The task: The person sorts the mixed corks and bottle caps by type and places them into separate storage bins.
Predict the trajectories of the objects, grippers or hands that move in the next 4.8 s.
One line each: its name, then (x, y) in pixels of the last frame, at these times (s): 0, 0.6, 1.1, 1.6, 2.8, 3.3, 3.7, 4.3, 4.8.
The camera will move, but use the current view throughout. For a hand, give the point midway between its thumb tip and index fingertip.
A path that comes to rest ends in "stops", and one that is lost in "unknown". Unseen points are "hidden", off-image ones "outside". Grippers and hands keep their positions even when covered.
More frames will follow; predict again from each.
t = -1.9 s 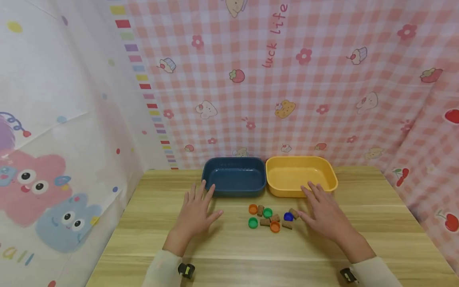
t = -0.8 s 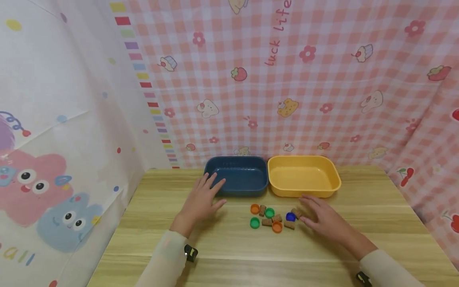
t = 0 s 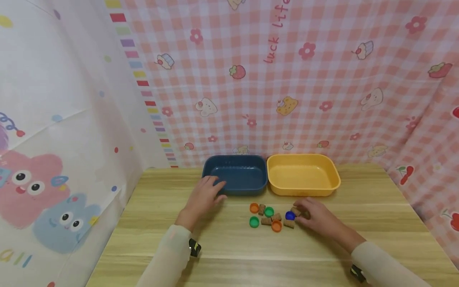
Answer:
brown cork: (296, 211) (296, 211) (296, 211) (298, 210) (285, 197) (276, 186) (267, 181) (257, 174) (254, 172)
right hand: (291, 209) (290, 210) (292, 208) (295, 208) (282, 196) (272, 186) (263, 181) (255, 173) (252, 170)

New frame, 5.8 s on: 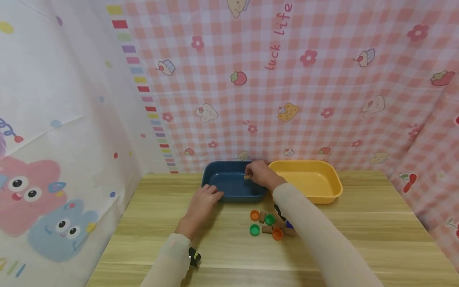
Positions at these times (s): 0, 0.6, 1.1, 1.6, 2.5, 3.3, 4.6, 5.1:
brown cork: (247, 177) (248, 184) stops
right hand: (246, 174) (245, 175) (246, 175) (248, 173) (255, 182) (269, 198) (287, 221) (286, 222)

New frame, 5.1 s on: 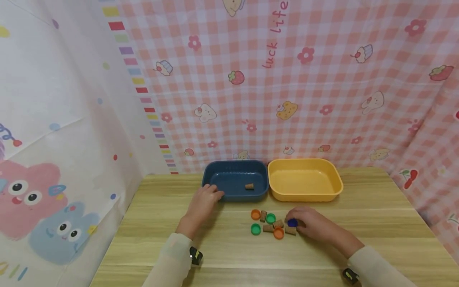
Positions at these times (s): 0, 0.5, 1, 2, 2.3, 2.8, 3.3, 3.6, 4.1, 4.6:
blue bottle cap: (293, 223) (294, 222) (295, 221) (298, 205) (297, 198) (297, 188) (297, 177) (296, 174) (295, 172) (293, 171)
right hand: (287, 221) (287, 220) (288, 220) (293, 205) (292, 198) (291, 188) (291, 178) (290, 175) stops

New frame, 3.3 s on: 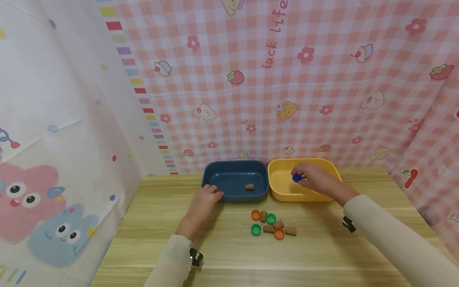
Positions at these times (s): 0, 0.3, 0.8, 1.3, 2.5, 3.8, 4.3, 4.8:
right hand: (291, 178) (290, 175) (288, 173) (287, 173) (286, 173) (293, 179) (293, 190) (291, 206)

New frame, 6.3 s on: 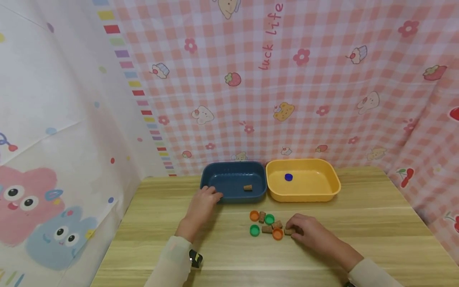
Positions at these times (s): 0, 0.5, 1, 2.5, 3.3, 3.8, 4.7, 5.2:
brown cork: (290, 231) (289, 229) (288, 215) (262, 182) (254, 177) (252, 175) (250, 181) (247, 177)
right hand: (284, 228) (284, 226) (283, 213) (258, 182) (250, 176) stops

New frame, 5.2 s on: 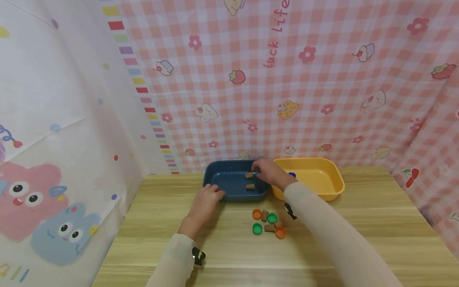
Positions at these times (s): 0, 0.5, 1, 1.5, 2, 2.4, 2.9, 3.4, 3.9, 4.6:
right hand: (251, 172) (254, 172) (259, 176) (266, 183) (270, 195) (276, 206) (277, 218) (277, 220) (278, 220) (283, 218)

